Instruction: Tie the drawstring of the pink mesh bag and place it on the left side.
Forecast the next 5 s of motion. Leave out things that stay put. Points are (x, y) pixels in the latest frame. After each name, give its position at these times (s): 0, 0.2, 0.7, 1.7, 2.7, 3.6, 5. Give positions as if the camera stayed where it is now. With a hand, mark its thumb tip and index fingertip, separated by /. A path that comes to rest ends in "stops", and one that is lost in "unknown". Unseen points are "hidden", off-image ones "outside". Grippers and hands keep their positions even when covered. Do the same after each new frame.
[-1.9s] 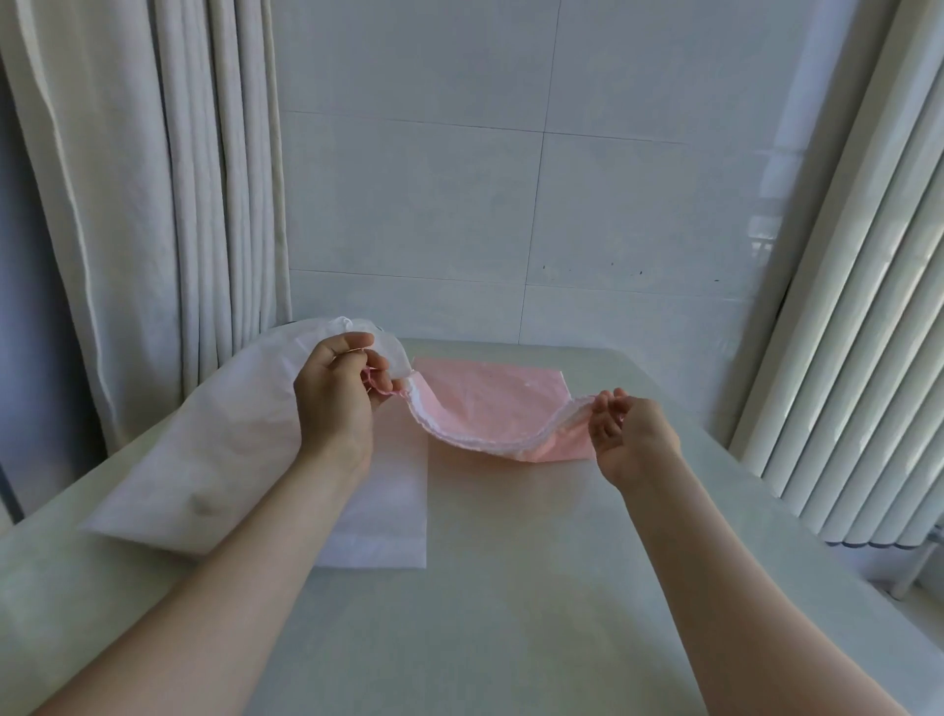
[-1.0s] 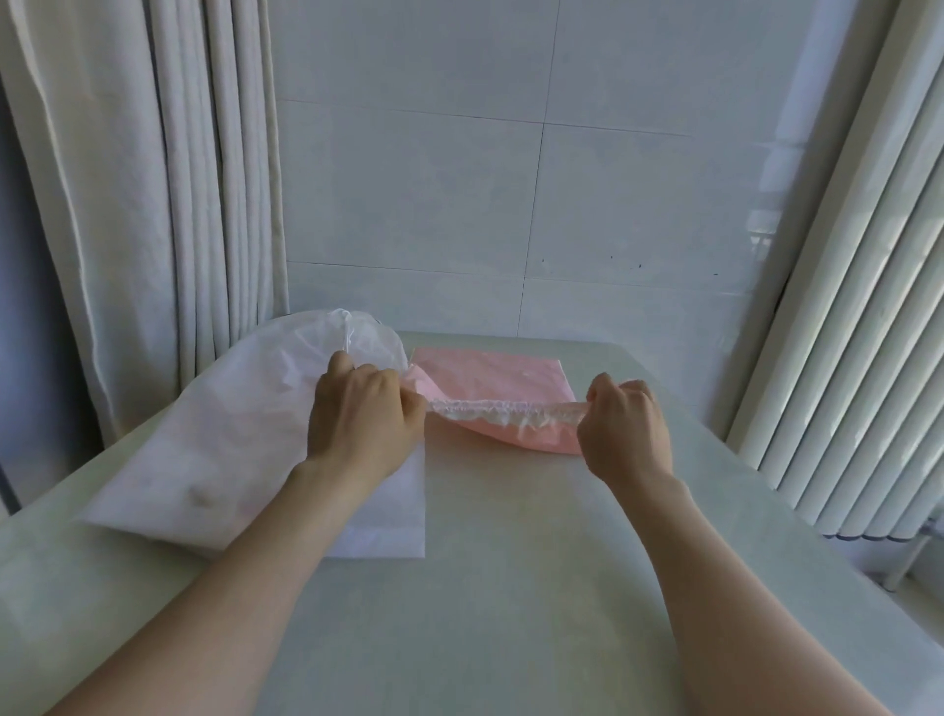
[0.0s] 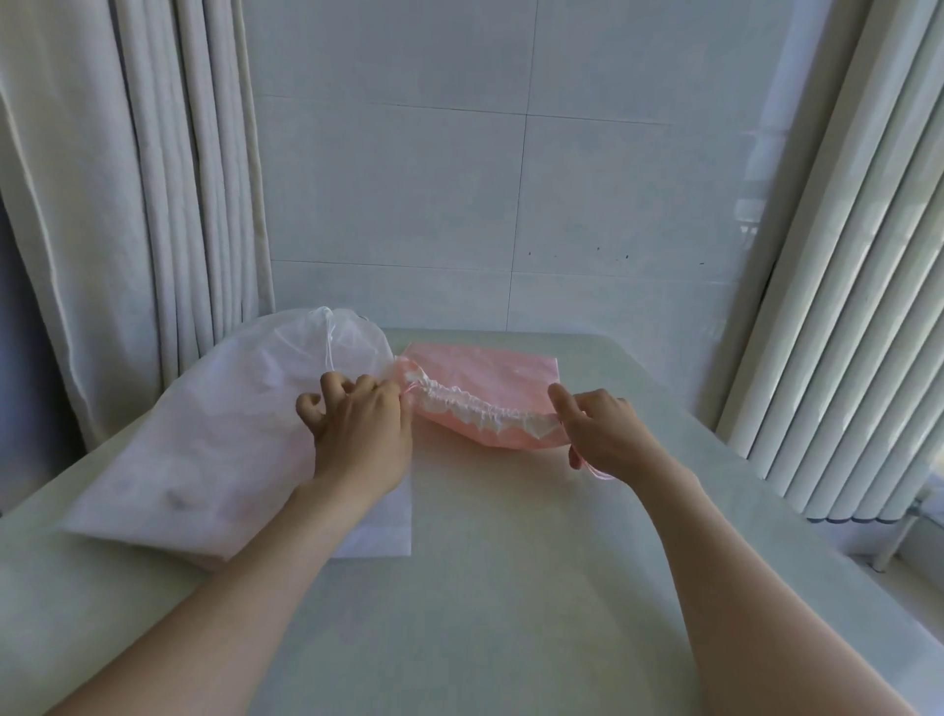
left hand: (398, 389)/(392, 415) (406, 383)/(396, 408) (411, 376)/(399, 415) (335, 361)/(330, 396) (426, 413)/(421, 415) (437, 402)/(425, 419) (416, 400)/(432, 404)
right hand: (558, 387)/(559, 443) (544, 393)/(578, 449) (563, 397)/(590, 418) (579, 384)/(595, 424) (505, 408)/(494, 425) (530, 391)/(559, 418) (498, 412)/(476, 416)

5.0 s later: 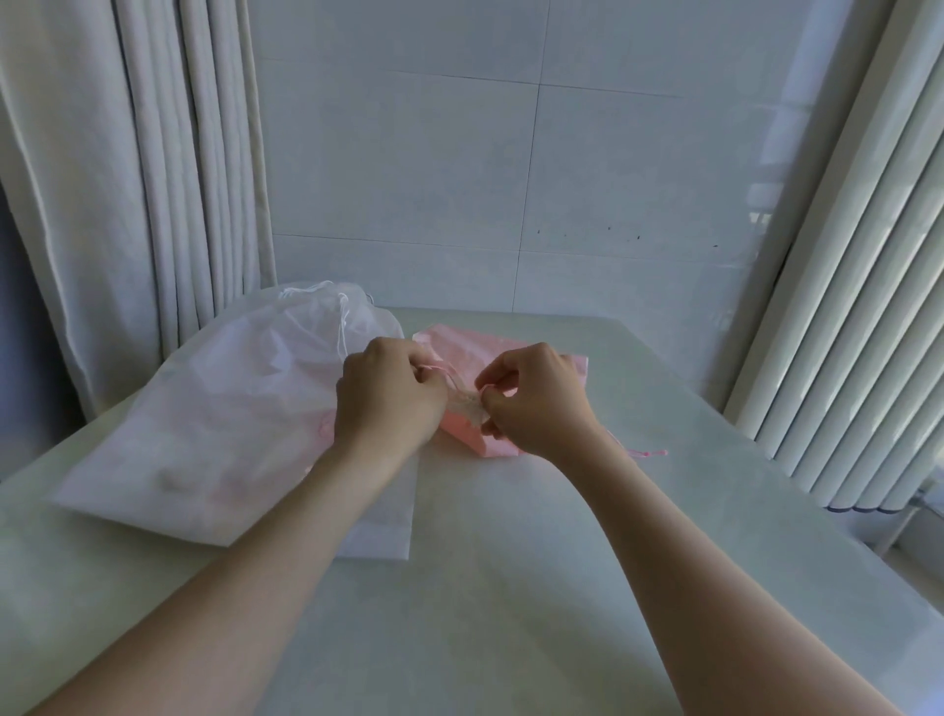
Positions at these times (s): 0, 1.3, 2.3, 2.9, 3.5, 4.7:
left hand: (422, 375)/(439, 379) (473, 406)/(483, 412) (503, 407)/(510, 437) (481, 390)/(483, 426) (482, 378)/(464, 417) (476, 394)/(468, 398)
right hand: (506, 389)/(484, 393) (532, 366)/(519, 358) (530, 309)/(492, 288) (494, 357)/(463, 355) (469, 394)/(457, 384) (480, 379)/(469, 397)

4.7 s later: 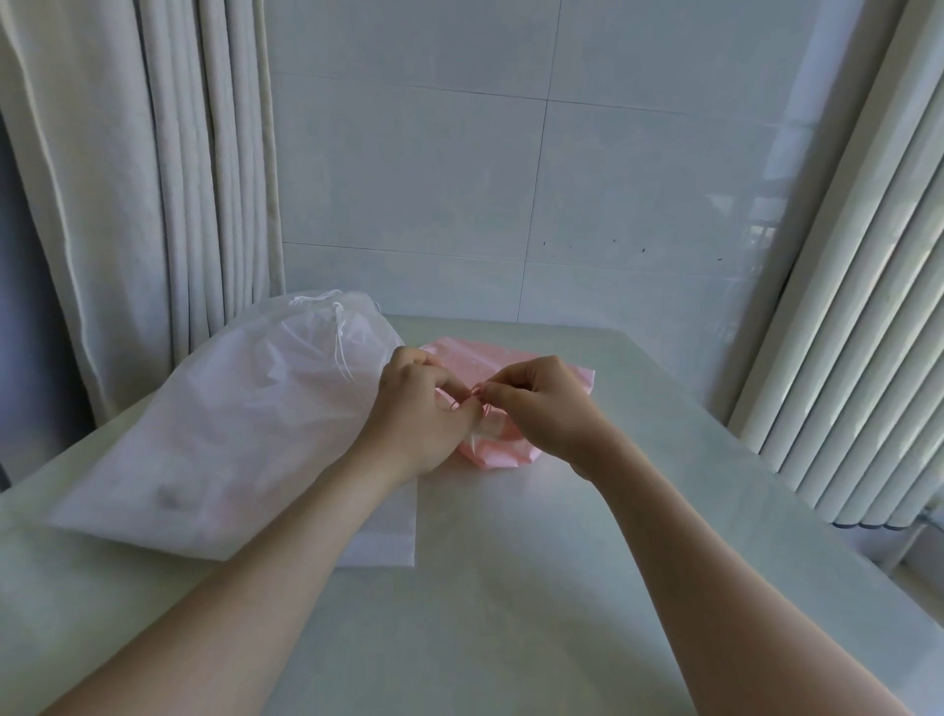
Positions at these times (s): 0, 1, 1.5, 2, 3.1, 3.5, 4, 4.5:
pink drawstring bag: (494, 396) (495, 397) (493, 399) (490, 399) (497, 402) (497, 412) stops
left hand: (482, 404)/(475, 408) (463, 388)/(449, 394) (466, 382)/(451, 395) (437, 368)/(430, 385) (454, 346)/(482, 382) (453, 360)/(454, 385) (469, 374)/(474, 394) (478, 389)/(477, 406)
right hand: (487, 389)/(476, 406) (491, 393)/(479, 407) (487, 381)/(479, 399) (513, 380)/(488, 398) (488, 405)/(515, 415) (480, 393)/(484, 404) (482, 381)/(487, 391) (497, 374)/(497, 392)

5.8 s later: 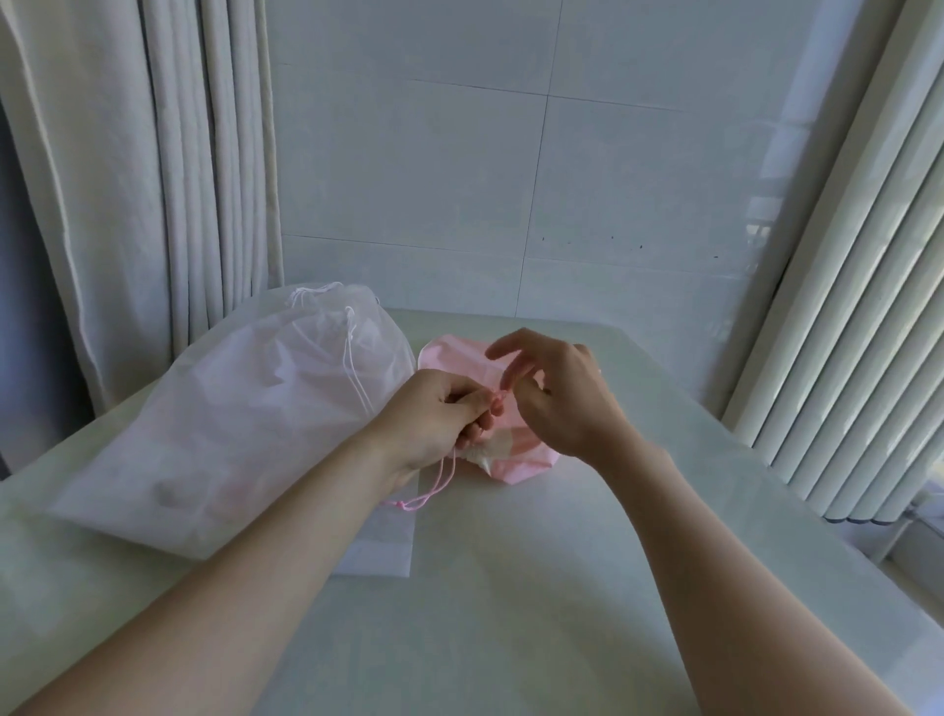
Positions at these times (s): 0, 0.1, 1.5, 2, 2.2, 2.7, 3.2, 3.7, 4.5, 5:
pink drawstring bag: (499, 407) (492, 405) (502, 402) (505, 399) (503, 398) (502, 397) (508, 395) (506, 387) (541, 313) (601, 315)
left hand: (483, 396)/(495, 420) (480, 392)/(491, 419) (465, 386)/(477, 376) (454, 360)/(477, 372) (432, 327)/(414, 354) (433, 356)/(405, 363) (474, 425)/(479, 444) (471, 396)/(471, 403) (485, 372)/(433, 267) (550, 254)/(523, 293)
right hand: (527, 376)/(494, 359) (499, 397)/(481, 383) (486, 391)/(480, 399) (504, 380)/(497, 389) (516, 371)/(514, 381) (523, 398)/(511, 399) (550, 401)/(526, 398) (484, 391)/(512, 346) (592, 303)/(601, 288) (822, 160)/(857, 134)

